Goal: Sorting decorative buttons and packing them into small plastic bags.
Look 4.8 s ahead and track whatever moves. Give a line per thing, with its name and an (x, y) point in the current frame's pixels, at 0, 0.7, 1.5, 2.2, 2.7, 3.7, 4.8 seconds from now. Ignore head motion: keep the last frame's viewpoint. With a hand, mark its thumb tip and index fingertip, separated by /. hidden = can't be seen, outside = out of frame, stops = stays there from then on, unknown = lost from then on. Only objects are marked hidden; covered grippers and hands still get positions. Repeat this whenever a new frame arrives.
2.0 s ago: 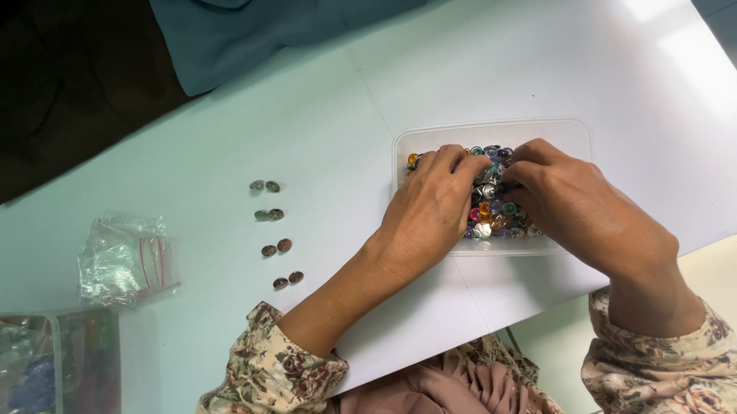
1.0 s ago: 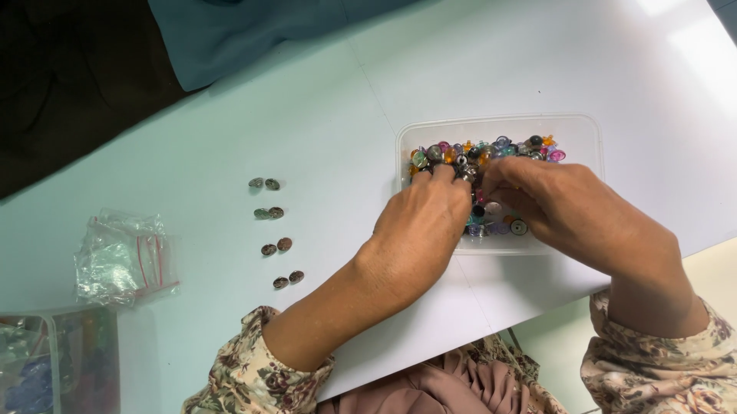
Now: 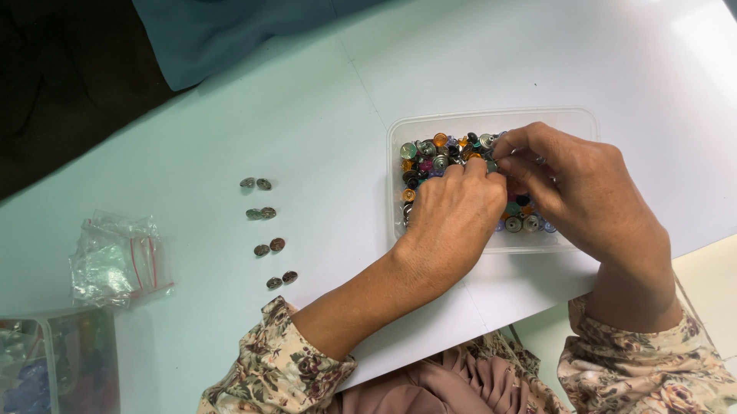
bronze metallic button: hidden (376, 320) (308, 314) (308, 313) (305, 314) (299, 316) (297, 324)
left hand: (465, 204)/(482, 197) (359, 339)/(350, 333) (285, 332)/(278, 331) (284, 331)/(278, 328) (283, 333)/(277, 328) (273, 336)/(270, 330) (175, 292)/(142, 278)
right hand: (513, 166)/(503, 158) (550, 179)/(537, 169) (317, 318)/(304, 314) (312, 319)/(300, 317) (312, 321)/(295, 313) (313, 322)/(294, 309) (168, 273)/(149, 267)

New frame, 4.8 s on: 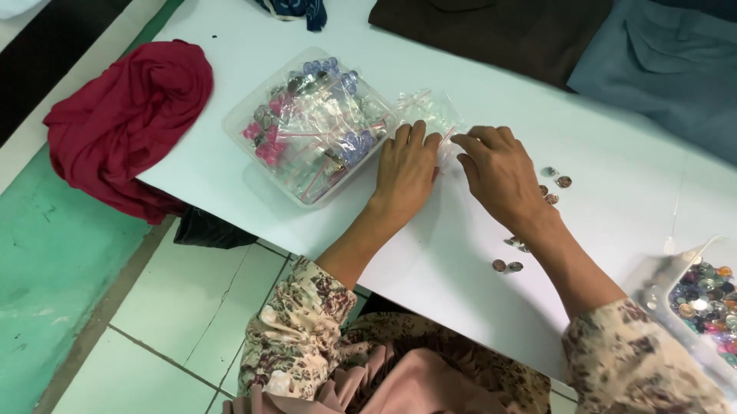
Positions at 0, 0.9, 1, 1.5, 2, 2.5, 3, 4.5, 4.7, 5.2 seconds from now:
small clear zip bag with red seal: (443, 144) (451, 138) (466, 141) (554, 169) (557, 192) (563, 200) (559, 202) (553, 204) (550, 175) (539, 169)
left hand: (431, 167)/(434, 141) (454, 152)/(453, 135) (469, 154)/(471, 140) (550, 173)/(544, 170) (551, 189)/(537, 195) (566, 194)/(546, 202) (558, 224)/(590, 176) (574, 234)/(574, 195) (566, 202)/(567, 156) (563, 190)/(558, 147)
right hand: (465, 155)/(459, 140) (481, 141)/(477, 137) (497, 147)/(495, 143) (594, 197)/(598, 181) (563, 212)/(565, 202) (565, 210)/(563, 208) (562, 211)/(566, 211) (615, 241)/(558, 219) (614, 201)/(604, 185) (556, 174)/(562, 163)

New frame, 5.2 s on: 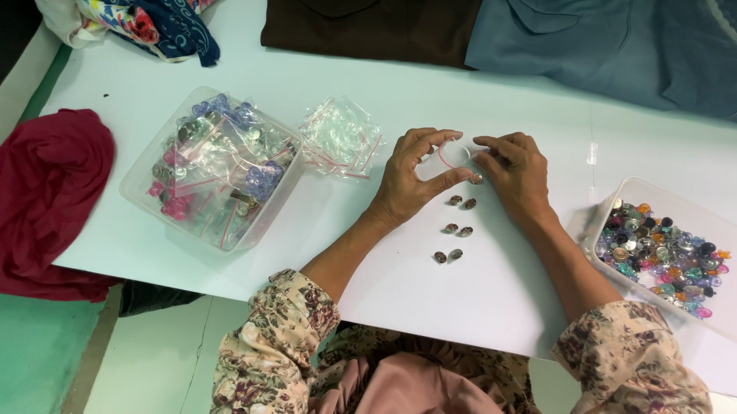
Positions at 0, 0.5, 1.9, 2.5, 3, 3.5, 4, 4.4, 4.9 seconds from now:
silvery metallic button: (473, 153) (475, 153) (467, 172) hidden hidden hidden hidden hidden hidden
silvery metallic button: (481, 157) (478, 156) (476, 178) hidden hidden hidden hidden hidden hidden
bronze metallic button: hidden hidden hidden hidden (476, 172) (480, 165) (485, 158) hidden hidden
bronze metallic button: (476, 179) (476, 179) hidden hidden (480, 174) (483, 167) (488, 158) hidden hidden
left hand: (471, 176)/(459, 134) (472, 183)/(461, 140) (479, 194)/(467, 148) (472, 182)/(460, 138) (473, 183)/(461, 139) (474, 186)/(462, 140) (478, 191)/(467, 146) (478, 191)/(468, 145) (473, 185)/(462, 139)
right hand: (476, 155)/(479, 143) (478, 157)/(478, 152) (490, 157)/(488, 151) (476, 177)/(474, 170) (477, 178)/(476, 173) (481, 169)/(483, 162) (486, 159)/(489, 149) (489, 158)/(487, 150) (477, 172)/(480, 172)

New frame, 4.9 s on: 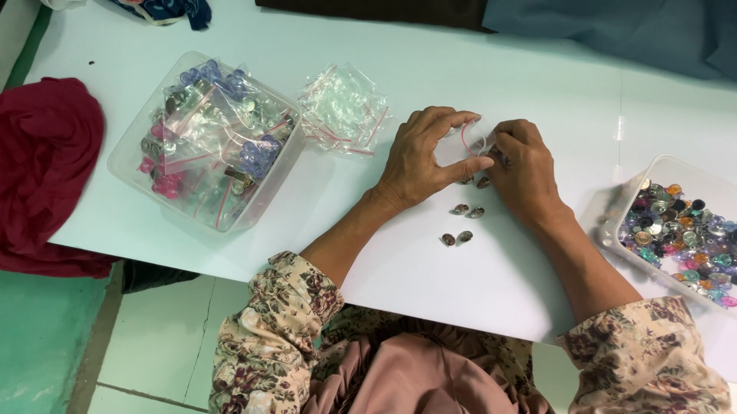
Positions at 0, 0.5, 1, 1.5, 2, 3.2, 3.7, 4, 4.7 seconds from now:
left hand: (486, 165)/(476, 114) (484, 158)/(473, 108) (487, 158)/(474, 116) (488, 159)/(476, 109) (488, 162)/(478, 109) (486, 153)/(472, 110) (481, 145)/(467, 103) (484, 149)/(470, 108) (488, 157)/(475, 113)
right hand: (489, 150)/(493, 150) (494, 156)/(493, 155) (474, 213)/(460, 205) (473, 192)/(461, 180) (475, 189)/(467, 184) (518, 141)/(515, 134) (482, 228)/(452, 207) (480, 216)/(465, 215) (478, 216)/(465, 214)

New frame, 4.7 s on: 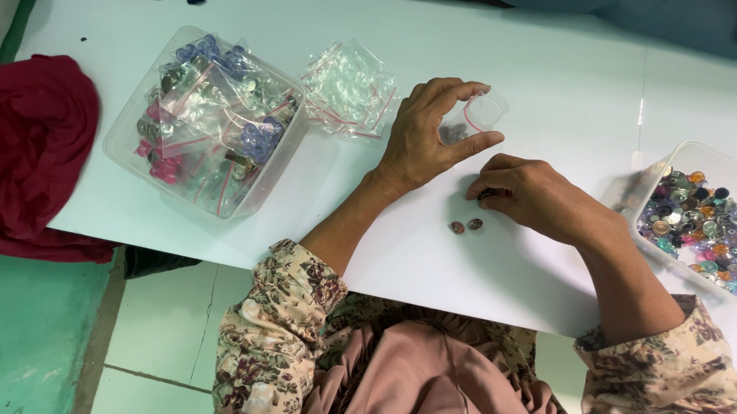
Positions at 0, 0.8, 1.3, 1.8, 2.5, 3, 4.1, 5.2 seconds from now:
small clear zip bag with red seal: (474, 117) (485, 141) (478, 113) (476, 110) (478, 114) (479, 123) (472, 123) (506, 113)
bronze metallic button: (481, 197) (513, 138) hidden hidden hidden hidden hidden hidden
bronze metallic button: (487, 198) (516, 142) hidden hidden hidden hidden hidden hidden
bronze metallic button: (457, 228) (457, 228) (457, 228) (457, 228) (468, 222) (506, 181) hidden hidden
bronze metallic button: (474, 224) (474, 224) (474, 224) (474, 224) (474, 218) (512, 178) hidden hidden
left hand: (497, 140)/(484, 92) (513, 166)/(504, 118) (497, 132)/(482, 93) (499, 130)/(482, 90) (501, 134)/(485, 93) (506, 146)/(489, 100) (502, 141)/(474, 107) (488, 146)/(487, 137)
right hand: (483, 202)/(470, 200) (521, 137)/(520, 133) (524, 139)/(525, 137) (481, 242)/(454, 229) (473, 228)/(460, 222) (509, 190)/(508, 173) (481, 145)/(484, 143) (500, 138)/(505, 111)

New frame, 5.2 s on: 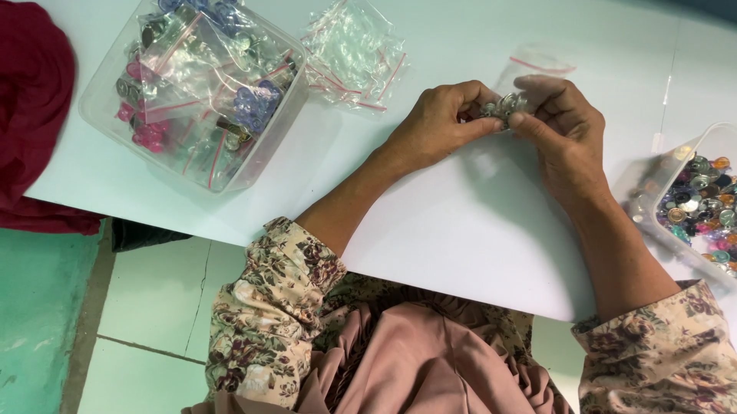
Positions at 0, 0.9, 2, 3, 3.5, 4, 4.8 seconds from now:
small clear zip bag with red seal: (522, 90) (518, 91) (529, 80) (540, 85) (533, 92) (529, 89) (541, 85)
left hand: (499, 126)/(498, 116) (505, 106)/(494, 115) (505, 115)/(502, 107) (510, 119)/(503, 118) (510, 116)/(498, 123) (509, 132)/(512, 114) (509, 132)/(503, 115)
right hand: (513, 117)/(520, 87) (506, 117)/(505, 107) (513, 113)/(519, 109) (531, 104)/(534, 105) (527, 108)/(540, 68) (523, 108)/(554, 62) (532, 107)/(535, 99)

